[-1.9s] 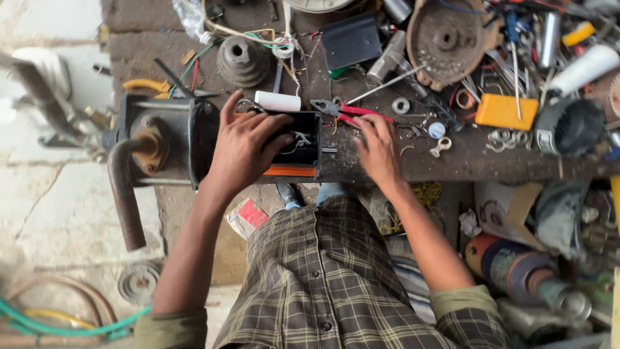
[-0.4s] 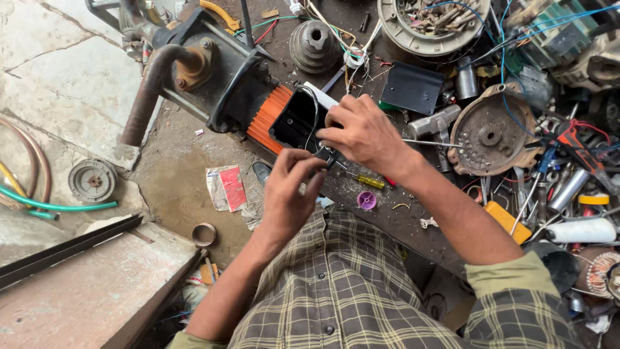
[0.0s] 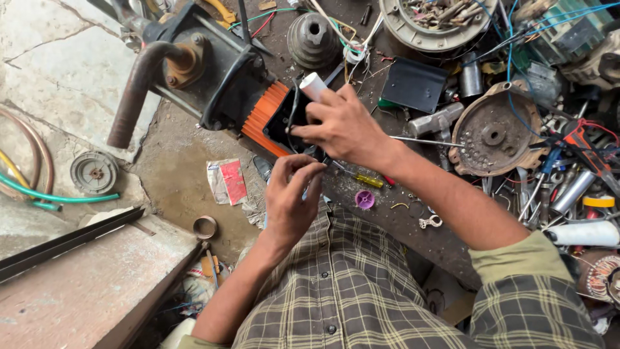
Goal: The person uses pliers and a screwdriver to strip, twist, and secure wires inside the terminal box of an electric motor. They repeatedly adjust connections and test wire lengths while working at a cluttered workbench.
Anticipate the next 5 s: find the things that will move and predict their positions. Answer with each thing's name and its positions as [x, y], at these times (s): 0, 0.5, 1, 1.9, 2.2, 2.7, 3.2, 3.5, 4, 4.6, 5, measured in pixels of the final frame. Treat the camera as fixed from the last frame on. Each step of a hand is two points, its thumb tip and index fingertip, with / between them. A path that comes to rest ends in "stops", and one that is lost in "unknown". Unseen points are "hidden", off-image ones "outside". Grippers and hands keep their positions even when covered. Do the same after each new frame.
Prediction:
black cable: [294, 102] [302, 102] [297, 101] [328, 106] [317, 95] [320, 99] [313, 98] [318, 98] [306, 82] [301, 79] [301, 78]
red and blue wires with black connector: [314, 153] [315, 151] [325, 153] [324, 154] [319, 154] [331, 171] [351, 159] [347, 164] [350, 147] [349, 141] [348, 139]
left hand: [320, 175]/[320, 164] [317, 163]/[297, 143] [337, 172]/[316, 148] [315, 173]/[305, 141] [306, 137]/[304, 120] [294, 123]/[293, 120] [312, 131]/[307, 127] [326, 132]/[321, 121] [332, 121]/[334, 110] [333, 121]/[331, 108] [331, 115]/[326, 107]
right hand: [307, 141]/[297, 132] [310, 133]/[305, 125] [310, 135]/[303, 127] [325, 135]/[329, 127] [323, 121]/[318, 110] [325, 173]/[333, 156] [326, 122]/[323, 115] [326, 138]/[327, 123] [343, 116]/[344, 110] [346, 116]/[352, 107] [347, 122]/[352, 116]

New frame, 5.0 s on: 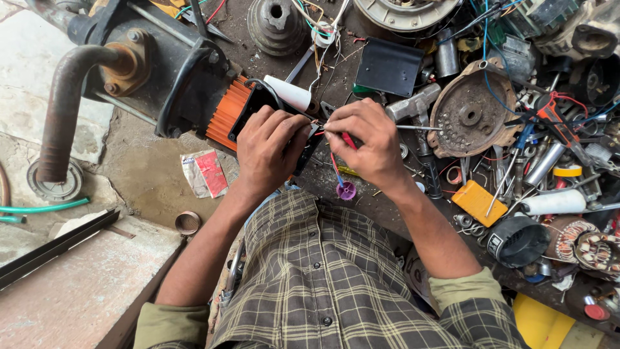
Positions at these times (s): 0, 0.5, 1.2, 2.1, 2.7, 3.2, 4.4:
black cable: [271, 91] [275, 92] [275, 92] [272, 94] [279, 98] stops
right hand: [328, 133]/[333, 128] [325, 122]/[330, 117] [324, 116]/[326, 110] [321, 144]/[321, 110] [330, 134]/[322, 119] [319, 135]/[322, 130] [319, 145]/[321, 129]

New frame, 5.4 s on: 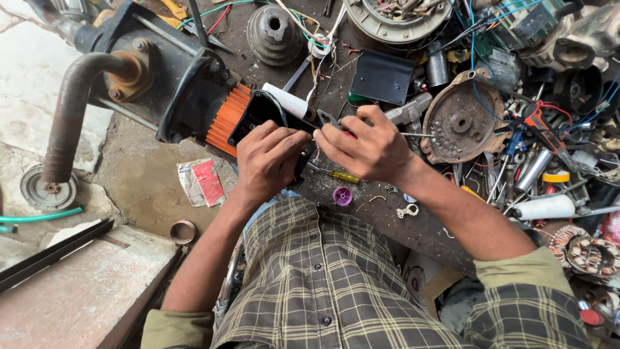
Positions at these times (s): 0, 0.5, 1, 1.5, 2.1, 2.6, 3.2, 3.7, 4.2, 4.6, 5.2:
red-handled pliers: [345, 134] [345, 134] [345, 134] [345, 134] [345, 134] [349, 141] [371, 136] [354, 154] [346, 152] [348, 149] [396, 137]
black cable: [278, 105] [279, 106] [280, 105] [281, 113] [279, 117] hidden hidden [275, 106] [275, 104] [279, 103] [274, 96]
left hand: [303, 144]/[308, 135] [303, 145]/[310, 136] [304, 144]/[309, 135] [302, 151]/[307, 139] [304, 159]/[310, 150] [297, 148]/[301, 136] [300, 131]/[302, 122] [309, 136]/[308, 126] [309, 139]/[307, 130] [308, 140]/[312, 127] [307, 135]/[306, 125]
right hand: [326, 146]/[319, 132] [317, 141]/[322, 146] [327, 140]/[321, 127] [324, 144]/[324, 140] [317, 144]/[321, 145] [340, 145]/[350, 126] [366, 148]/[364, 147] [347, 171]/[355, 165] [340, 166]/[356, 162] [339, 165]/[360, 165] [392, 145]/[390, 150]

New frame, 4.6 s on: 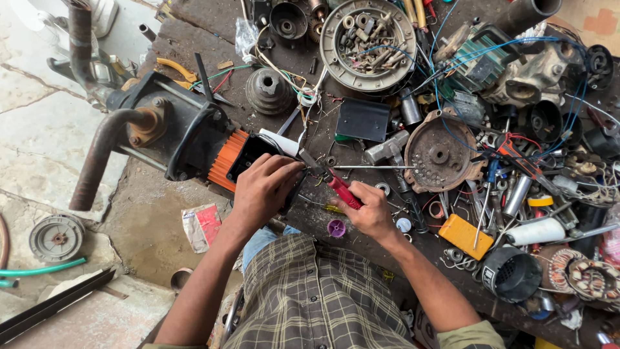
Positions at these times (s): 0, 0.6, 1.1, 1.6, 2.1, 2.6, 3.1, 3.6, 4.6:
red-handled pliers: [333, 181] [379, 175] [355, 167] [355, 166] [357, 192] [354, 170] [357, 190] [357, 171] [358, 172]
right hand: [331, 201]/[350, 202] [379, 184]/[378, 190] [373, 173]/[378, 168] [380, 168]/[381, 163] [377, 206]/[384, 206] [373, 179]/[381, 172] [375, 199]/[389, 203] [372, 188]/[390, 175] [365, 196]/[386, 187]

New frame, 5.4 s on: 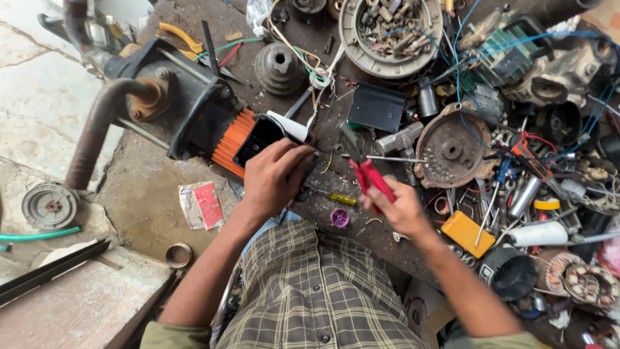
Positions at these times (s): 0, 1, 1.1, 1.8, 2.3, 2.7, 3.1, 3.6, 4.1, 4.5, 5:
red-handled pliers: [365, 171] [328, 172] [330, 173] [332, 169] [365, 162] [388, 174] [371, 170] [366, 161] [367, 184] [363, 165] [362, 164]
left hand: [308, 161]/[308, 152] [312, 155]/[309, 147] [312, 156]/[310, 147] [310, 157]/[309, 147] [308, 158]/[307, 149] [307, 158]/[306, 149] [308, 163]/[307, 153] [305, 163]/[304, 156] [302, 169]/[305, 162] [302, 163]/[306, 153] [291, 163]/[289, 153]
right hand: [371, 192]/[363, 194] [326, 197]/[331, 205] [324, 197]/[331, 202] [330, 196]/[331, 197] [374, 184]/[356, 186] [391, 189]/[384, 202] [381, 191]/[401, 185] [392, 173]/[403, 165] [396, 181]/[410, 200] [366, 183]/[381, 181] [293, 167]/[285, 141]

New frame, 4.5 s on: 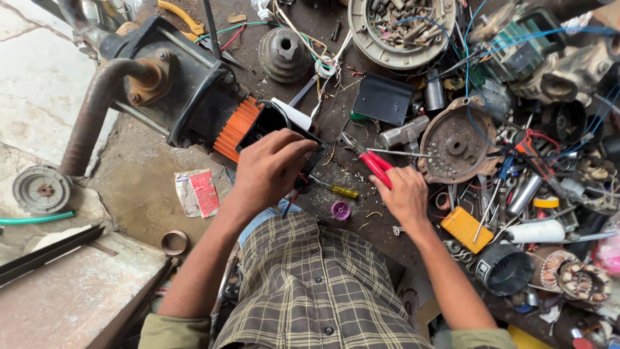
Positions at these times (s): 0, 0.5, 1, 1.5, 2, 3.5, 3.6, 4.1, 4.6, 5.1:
yellow-handled screwdriver: [334, 189] [334, 189] [334, 189] [334, 189] [334, 189] [334, 189] [334, 189] [334, 189] [347, 182] [279, 176]
black cable: [284, 114] [285, 113] [293, 110] [295, 105] [307, 100] [301, 107] [300, 108] [294, 113] [289, 103] [286, 104]
red and blue wires with black connector: [295, 192] [301, 187] [308, 173] [303, 163] [298, 154] [301, 152] [301, 152] [300, 154] [291, 140] [291, 140]
left hand: [308, 157]/[313, 146] [297, 155]/[295, 146] [305, 159]/[292, 145] [325, 169]/[301, 143] [283, 158]/[288, 142] [290, 161]/[289, 144] [288, 160]/[288, 144] [281, 161]/[290, 142] [279, 147]/[286, 128] [275, 146]/[279, 127]
right hand: [371, 178]/[387, 176] [299, 160]/[292, 132] [295, 144]/[293, 133] [303, 139]/[303, 124] [296, 134]/[300, 127] [306, 156]/[309, 150] [306, 157]/[308, 150] [348, 193]/[356, 182] [345, 193]/[356, 183] [277, 188]/[291, 182]

